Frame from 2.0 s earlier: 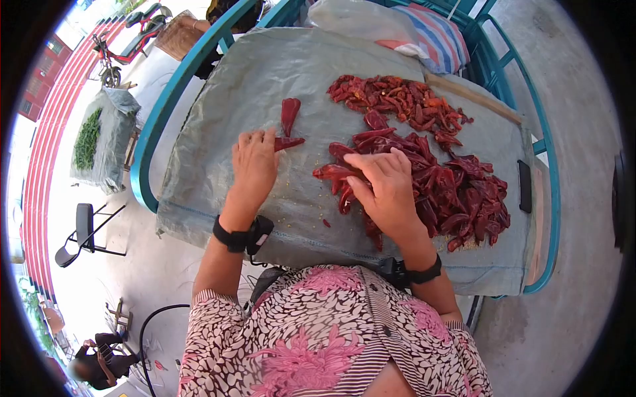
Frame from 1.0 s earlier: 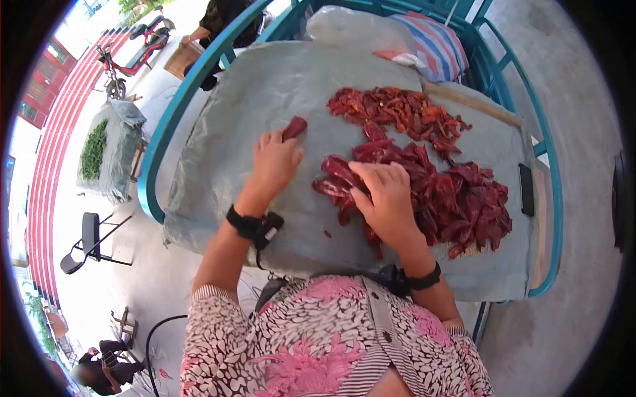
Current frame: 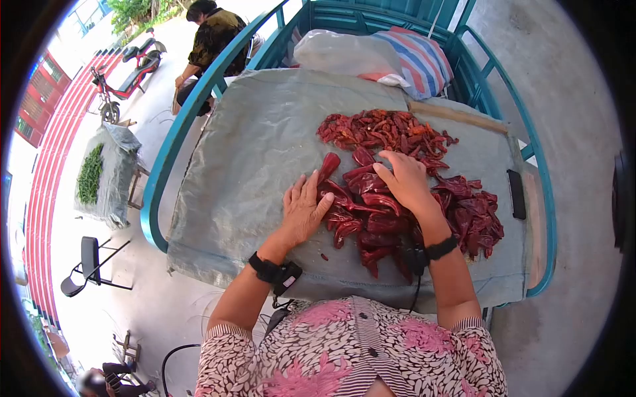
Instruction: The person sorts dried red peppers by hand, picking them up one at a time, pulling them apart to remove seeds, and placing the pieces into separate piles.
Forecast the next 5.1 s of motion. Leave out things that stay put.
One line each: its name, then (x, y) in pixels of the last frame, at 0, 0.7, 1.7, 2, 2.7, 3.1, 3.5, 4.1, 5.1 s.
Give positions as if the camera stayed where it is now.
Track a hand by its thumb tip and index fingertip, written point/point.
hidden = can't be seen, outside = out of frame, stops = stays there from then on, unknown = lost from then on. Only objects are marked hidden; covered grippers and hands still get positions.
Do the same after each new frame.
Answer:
tapered dried red pepper: (329, 165) (319, 167) (330, 171) (329, 171) (324, 188) (321, 189) (319, 189) hidden hidden
wrinkled dried red pepper: (363, 157) (363, 176) (355, 162) (344, 152) (319, 161) stops
left hand: (331, 198)/(315, 172) (339, 197)/(323, 176) (321, 193)/(322, 187) (319, 191)/(315, 187) (306, 185)/(300, 178) (304, 184)/(302, 180) (304, 183)/(304, 179) (303, 184)/(304, 180) (298, 186)/(302, 180)
right hand: (376, 168)/(383, 154) (367, 182)/(370, 171) (366, 188)/(361, 156) (362, 183)/(354, 149) (358, 194)/(346, 180) (338, 220)/(331, 202) (348, 196)/(340, 177) (352, 208)/(345, 202) (332, 210)/(320, 213)

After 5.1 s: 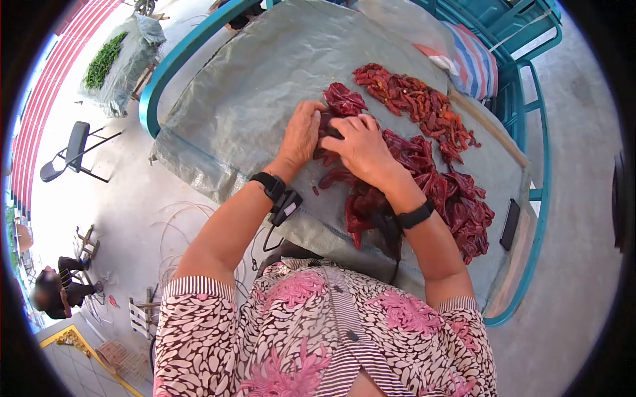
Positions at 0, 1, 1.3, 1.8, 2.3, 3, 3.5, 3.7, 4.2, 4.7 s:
broad glossy dried red pepper: hidden hidden hidden hidden hidden hidden hidden hidden (387, 162) (350, 136)
left hand: (315, 111)/(321, 107) (330, 139)/(331, 123) (335, 166)/(339, 141) (324, 154)/(322, 129) (353, 164)/(356, 146) (366, 173)/(376, 152) (343, 161)/(351, 143) (341, 162)/(350, 148) (385, 177)/(388, 145) (365, 156)/(373, 130)
right hand: (341, 148)/(327, 146) (375, 148)/(379, 133) (369, 134)/(377, 119) (377, 176)/(377, 162) (387, 171)/(390, 158) (391, 179)/(397, 158) (388, 169)/(402, 133) (389, 169)/(395, 146) (396, 178)/(400, 157) (405, 174)/(405, 154)

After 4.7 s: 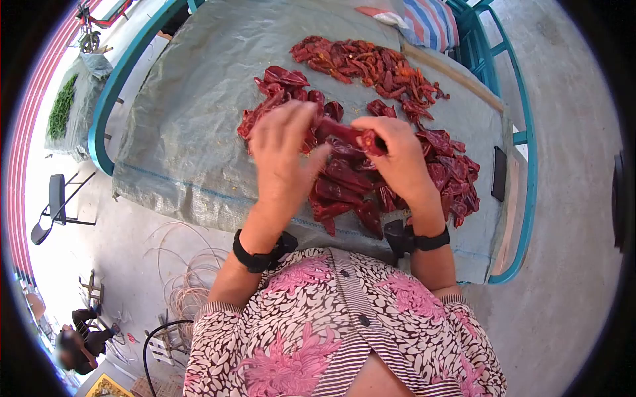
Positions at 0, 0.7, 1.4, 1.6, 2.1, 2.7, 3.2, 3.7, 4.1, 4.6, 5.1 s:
broad glossy dried red pepper: (286, 120) (218, 101) (215, 98) (232, 104) (233, 114) stops
left hand: (311, 137)/(309, 106) (334, 156)/(331, 129) (227, 123)/(220, 108) (235, 135)/(236, 121) (312, 149)/(308, 122) (312, 159)/(320, 138) (344, 151)/(344, 122) (306, 136)/(311, 118) (344, 188)/(349, 163) (308, 150)/(306, 124) (305, 146)/(301, 120)
right hand: (364, 146)/(356, 123) (338, 159)/(334, 131) (385, 129)/(392, 107) (383, 123)/(386, 105) (364, 139)/(363, 127) (371, 148)/(376, 137) (373, 147)/(375, 135) (366, 152)/(364, 140) (381, 135)/(383, 116) (388, 127)/(386, 120) (359, 152)/(354, 134)

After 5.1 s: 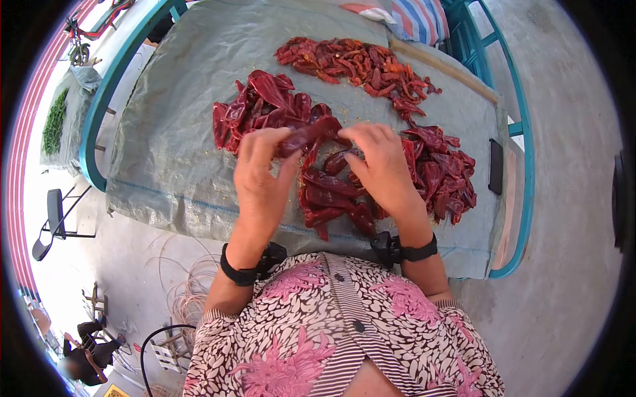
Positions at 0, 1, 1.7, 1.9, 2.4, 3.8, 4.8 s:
long smooth dried red pepper: hidden hidden hidden hidden hidden (348, 182) (309, 124)
left hand: (294, 153)/(288, 126) (294, 137)/(295, 112) (307, 189)/(322, 170) (308, 177)/(319, 163) (318, 195)/(319, 174) (302, 167)/(296, 126) (312, 156)/(314, 125)
right hand: (350, 155)/(344, 137) (388, 166)/(385, 150) (365, 150)/(366, 127) (353, 182)/(348, 160) (398, 150)/(397, 134) (359, 190)/(355, 176) (374, 176)/(386, 141)

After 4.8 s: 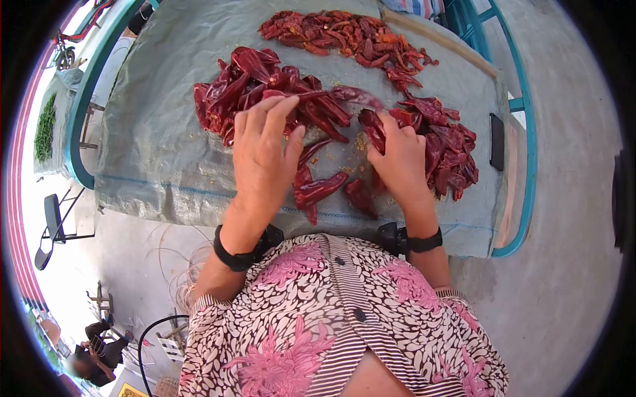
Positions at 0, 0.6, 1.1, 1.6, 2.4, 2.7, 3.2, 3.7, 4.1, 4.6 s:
short dark dried pepper: (360, 197) (360, 197) (360, 197) (360, 197) (360, 197) (360, 197) (360, 197) (360, 197) (358, 192) (398, 163)
cone-shaped dried red pepper: (320, 188) (320, 188) (320, 188) (320, 188) (320, 188) (320, 188) (341, 155) (347, 156) (347, 144) hidden
pointed dried red pepper: (304, 186) (304, 186) (304, 186) (304, 186) (304, 186) (308, 181) (299, 165) (290, 151) stops
narrow dried red pepper: hidden (341, 132) (329, 116) (314, 99) (331, 106) stops
slim crimson dried pepper: hidden hidden hidden (396, 123) (370, 97) stops
left hand: (297, 131)/(296, 97) (325, 143)/(329, 120) (345, 154)/(352, 134) (304, 123)/(290, 96) (300, 162)/(298, 139) (301, 175)/(300, 160) (281, 157)/(273, 151) (312, 162)/(313, 146) (320, 155)/(313, 131) (347, 166)/(351, 147)
right hand: (368, 151)/(380, 113) (362, 154)/(363, 122) (353, 164)/(351, 134) (387, 124)/(386, 109) (352, 145)/(349, 122) (353, 168)/(348, 140) (352, 171)/(354, 150) (360, 166)/(363, 146) (357, 198)/(362, 174) (389, 170)/(394, 145)

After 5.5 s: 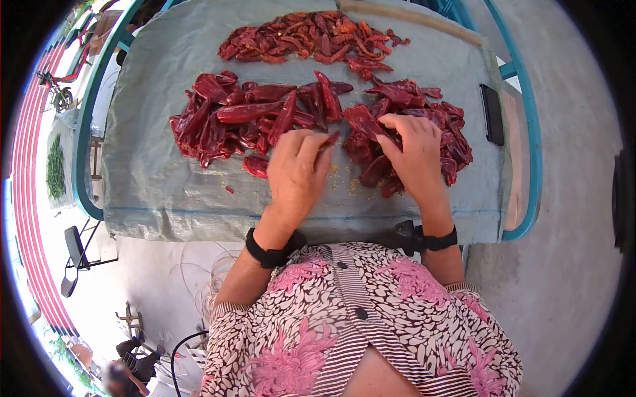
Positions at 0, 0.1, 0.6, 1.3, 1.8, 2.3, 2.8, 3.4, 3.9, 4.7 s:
flat bright red dried pepper: (364, 122) (365, 122) (332, 132) (322, 124) hidden hidden hidden hidden hidden hidden
left hand: (325, 151)/(323, 134) (319, 145)/(319, 127) (324, 150)/(312, 123) (307, 137)/(299, 130) (340, 146)/(342, 121) (309, 130)/(306, 105) (325, 141)/(324, 114) (352, 177)/(360, 150) (326, 140)/(330, 113) (334, 154)/(339, 137)
right hand: (382, 139)/(385, 120) (381, 137)/(383, 117) (356, 138)/(350, 126) (353, 153)/(356, 133) (363, 140)/(364, 123) (342, 131)/(341, 106) (348, 141)/(345, 117) (378, 174)/(375, 156) (366, 157)/(372, 131) (382, 157)/(399, 129)

